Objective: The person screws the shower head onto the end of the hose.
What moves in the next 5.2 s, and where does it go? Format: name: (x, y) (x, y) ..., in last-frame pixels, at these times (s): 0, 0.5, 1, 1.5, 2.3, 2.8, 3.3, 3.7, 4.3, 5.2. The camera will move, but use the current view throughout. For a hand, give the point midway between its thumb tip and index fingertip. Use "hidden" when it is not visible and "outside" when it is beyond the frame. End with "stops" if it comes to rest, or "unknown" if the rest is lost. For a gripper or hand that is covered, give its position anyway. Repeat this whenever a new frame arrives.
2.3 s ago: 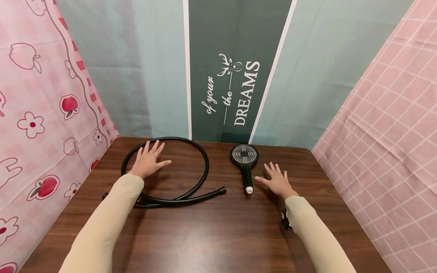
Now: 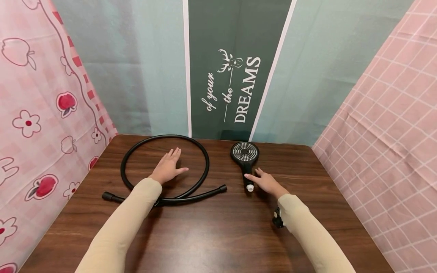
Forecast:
right hand: (256, 173) (253, 175) (252, 175) (252, 174) (251, 176) (251, 178) (251, 178) (252, 178) (246, 178) (246, 176)

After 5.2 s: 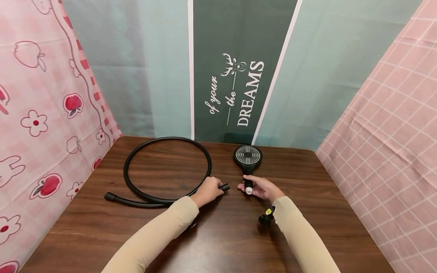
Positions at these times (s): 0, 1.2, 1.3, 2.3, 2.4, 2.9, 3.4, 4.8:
black handheld shower head: (248, 165) (247, 164) (247, 161) (260, 137) (261, 136) (264, 135) (272, 138) (272, 141)
left hand: (228, 193) (230, 185) (231, 184) (228, 171) (227, 170) (225, 168) (224, 168) (225, 172)
right hand: (248, 179) (244, 176) (244, 175) (247, 155) stops

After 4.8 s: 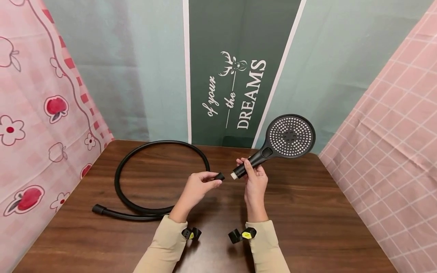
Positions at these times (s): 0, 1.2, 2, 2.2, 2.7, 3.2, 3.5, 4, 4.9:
black handheld shower head: (276, 146) (270, 149) (269, 148) stops
right hand: (251, 159) (245, 160) (243, 161) stops

